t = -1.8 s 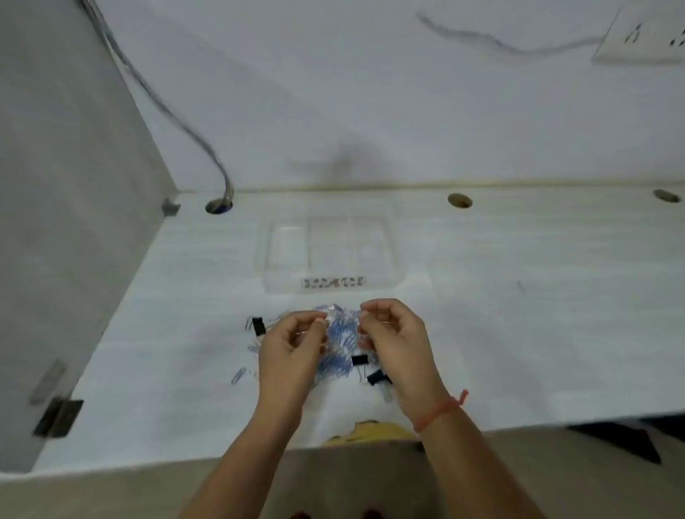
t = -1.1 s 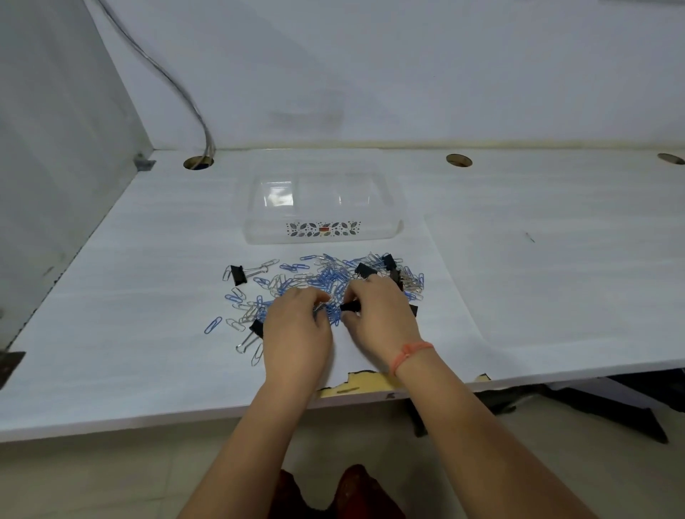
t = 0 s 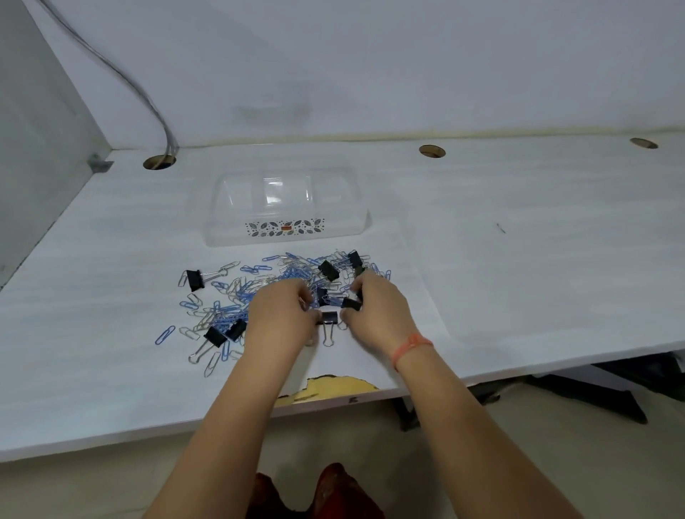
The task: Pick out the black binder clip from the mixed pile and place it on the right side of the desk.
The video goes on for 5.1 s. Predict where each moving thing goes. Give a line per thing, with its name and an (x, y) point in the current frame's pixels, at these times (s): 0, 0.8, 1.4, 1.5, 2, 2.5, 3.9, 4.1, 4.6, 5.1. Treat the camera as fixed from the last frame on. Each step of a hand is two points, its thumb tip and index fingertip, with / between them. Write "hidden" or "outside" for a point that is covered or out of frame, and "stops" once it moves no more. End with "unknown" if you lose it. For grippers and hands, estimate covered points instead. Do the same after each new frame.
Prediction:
black binder clip: hidden (360, 278) (335, 269) (331, 270) (326, 278) stops
black binder clip: (351, 305) (403, 273) hidden hidden hidden hidden hidden hidden hidden hidden
black binder clip: (322, 296) (322, 296) (302, 277) (302, 278) (302, 289) hidden hidden hidden hidden hidden
black binder clip: (360, 273) (360, 273) (347, 274) (345, 274) (342, 277) (337, 272) (380, 256) (386, 259) (347, 292) (345, 289)
left hand: (317, 305)/(312, 298) (305, 269)/(306, 279) (298, 283)/(301, 272) (296, 284)/(297, 274) (283, 279)/(303, 267) (308, 288)/(309, 284) (312, 255)/(295, 285) (320, 265)/(306, 291) (303, 268)/(314, 268) (298, 282)/(303, 270)
right hand: (346, 304)/(352, 284) (387, 234)/(395, 259) (330, 279)/(336, 261) (329, 274)/(331, 260) (341, 277)/(348, 269) (327, 276)/(331, 268) (379, 232)/(364, 251) (385, 235)/(374, 254) (322, 280)/(318, 273) (316, 278)/(304, 265)

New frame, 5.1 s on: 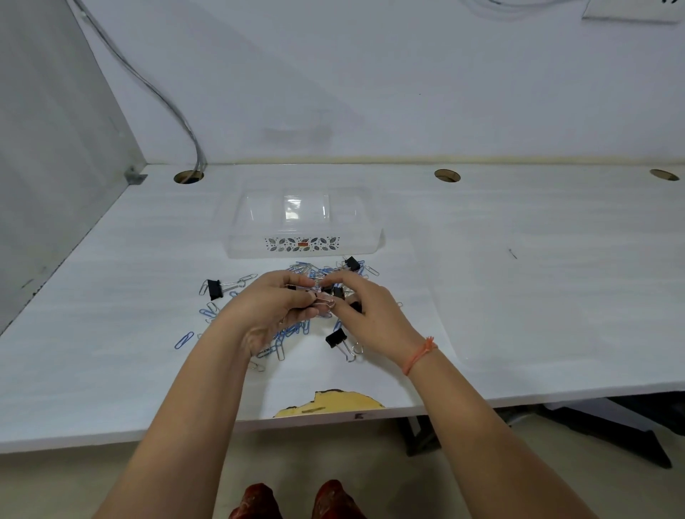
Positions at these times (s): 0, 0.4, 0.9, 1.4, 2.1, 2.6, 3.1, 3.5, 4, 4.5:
black binder clip: (352, 264) (352, 264) (352, 264) (352, 264) (352, 264) (352, 264) (352, 264) (352, 267) (353, 286) hidden
black binder clip: (329, 282) (329, 282) (329, 282) (329, 282) (329, 282) (329, 282) (329, 282) (325, 282) (316, 293) (261, 283)
black binder clip: (338, 292) (338, 292) (338, 292) (338, 292) (338, 292) (338, 292) (338, 292) (338, 292) (338, 292) (313, 294)
black binder clip: (336, 337) (336, 337) (379, 340) (425, 343) hidden hidden hidden hidden hidden hidden
black binder clip: (356, 306) (379, 312) (407, 318) (435, 326) (400, 322) stops
left hand: (312, 297)/(317, 286) (334, 301)/(321, 315) (336, 322)/(323, 323) (409, 324)/(423, 316) (361, 308)/(381, 301) (349, 308)/(356, 307) (308, 290)/(313, 285) (318, 281)/(330, 263) (305, 293)/(321, 279) (258, 280)/(274, 270)
right hand: (330, 294)/(318, 281) (348, 289)/(377, 322) (398, 284)/(403, 311) (456, 309)/(434, 308) (442, 307)/(418, 293) (391, 304)/(368, 298) (369, 295)/(356, 290) (361, 274)/(347, 259) (360, 290)/(347, 270) (302, 309)/(310, 295)

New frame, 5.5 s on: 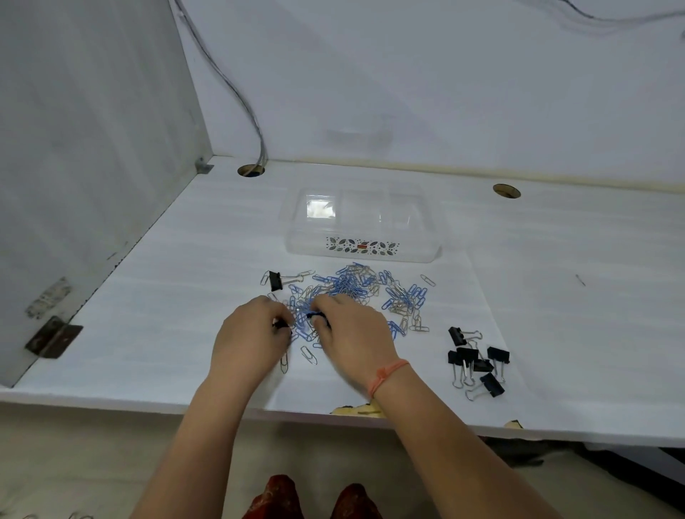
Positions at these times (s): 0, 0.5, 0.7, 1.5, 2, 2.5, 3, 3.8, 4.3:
black binder clip: (275, 280) (275, 280) (275, 280) (275, 280) (276, 275) (203, 276) (153, 303) hidden hidden
black binder clip: (279, 323) (292, 361) (284, 347) (255, 291) (223, 294) (188, 298) (163, 324) hidden hidden
black binder clip: (315, 317) (318, 324) (316, 321) (337, 276) (345, 279) (299, 270) (187, 318) hidden hidden
left hand: (282, 324)/(294, 316) (300, 333)/(290, 328) (303, 352)/(292, 339) (267, 259)/(265, 272) (283, 285)/(279, 271) (200, 268)/(194, 274) (147, 299)/(147, 291) (159, 306)/(173, 281) (240, 359)/(252, 335)
right hand: (313, 308)/(309, 299) (304, 324)/(317, 310) (309, 322)/(318, 312) (326, 258)/(332, 271) (333, 266)/(328, 262) (286, 248)/(284, 256) (178, 300)/(165, 304) (256, 326)/(240, 310) (291, 343)/(291, 343)

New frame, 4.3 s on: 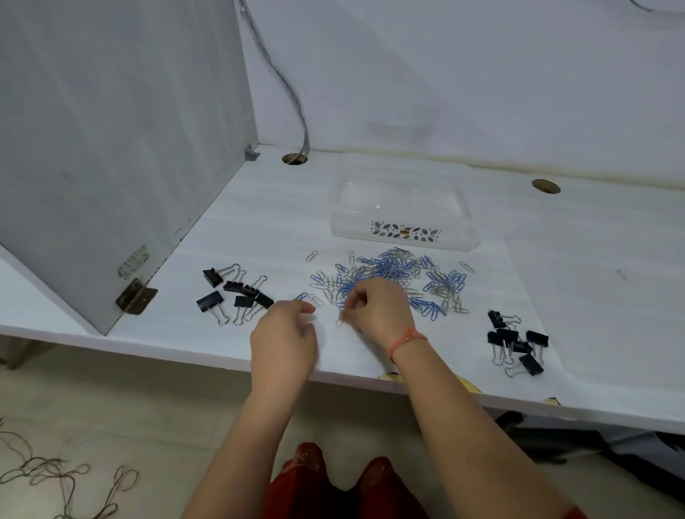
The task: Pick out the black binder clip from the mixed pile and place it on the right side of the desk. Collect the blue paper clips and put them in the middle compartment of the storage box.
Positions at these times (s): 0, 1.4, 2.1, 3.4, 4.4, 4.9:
bunch of blue and silver paper clips: (391, 278) (391, 285) (381, 288) (383, 295) (394, 286) (421, 200)
left hand: (299, 324)/(308, 304) (363, 257)/(369, 246) (367, 260)/(382, 249) (374, 331)/(365, 273) (376, 286)/(388, 281) (400, 218)/(410, 212)
right hand: (341, 314)/(342, 314) (429, 252)/(421, 244) (400, 256)/(380, 245) (393, 329)/(395, 271) (400, 289)/(393, 283) (436, 211)/(427, 210)

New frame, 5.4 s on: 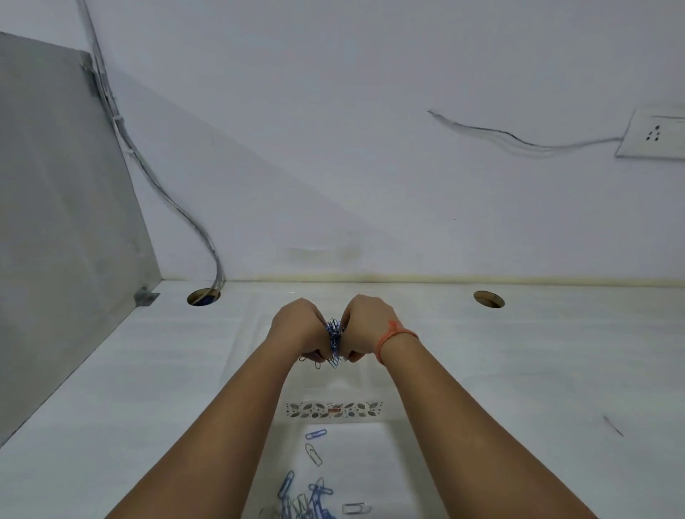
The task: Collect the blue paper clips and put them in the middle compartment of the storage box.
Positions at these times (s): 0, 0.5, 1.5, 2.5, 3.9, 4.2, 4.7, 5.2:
bunch of blue and silver paper clips: (334, 339) (332, 374) outside outside outside outside outside outside
left hand: (319, 359)/(328, 348) (319, 350)/(326, 347) (256, 507)/(282, 464) outside outside outside outside outside
right hand: (341, 351)/(342, 344) (347, 340)/(346, 337) (335, 474)/(314, 438) outside/(355, 507) outside outside outside outside

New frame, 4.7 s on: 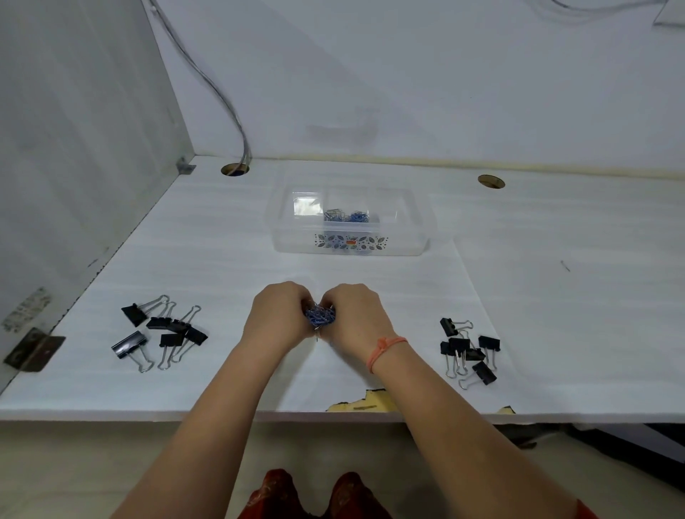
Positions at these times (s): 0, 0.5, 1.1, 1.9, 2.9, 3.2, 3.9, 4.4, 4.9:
bunch of blue and silver paper clips: (320, 316) (333, 303) (354, 241) (349, 214) (349, 214) (349, 214) (338, 325) stops
left hand: (307, 323)/(313, 312) (317, 310)/(325, 313) (337, 258)/(338, 253) (338, 201)/(342, 199) (301, 309)/(325, 298) (303, 332)/(310, 312) (332, 339)/(339, 312) (330, 339)/(337, 328) (330, 333)/(338, 326)
right hand: (325, 322)/(328, 324) (344, 306)/(339, 308) (364, 252)/(361, 251) (357, 201)/(362, 196) (360, 291)/(340, 289) (345, 307)/(323, 314) (343, 336)/(342, 322) (348, 322)/(346, 318) (351, 318)/(347, 314)

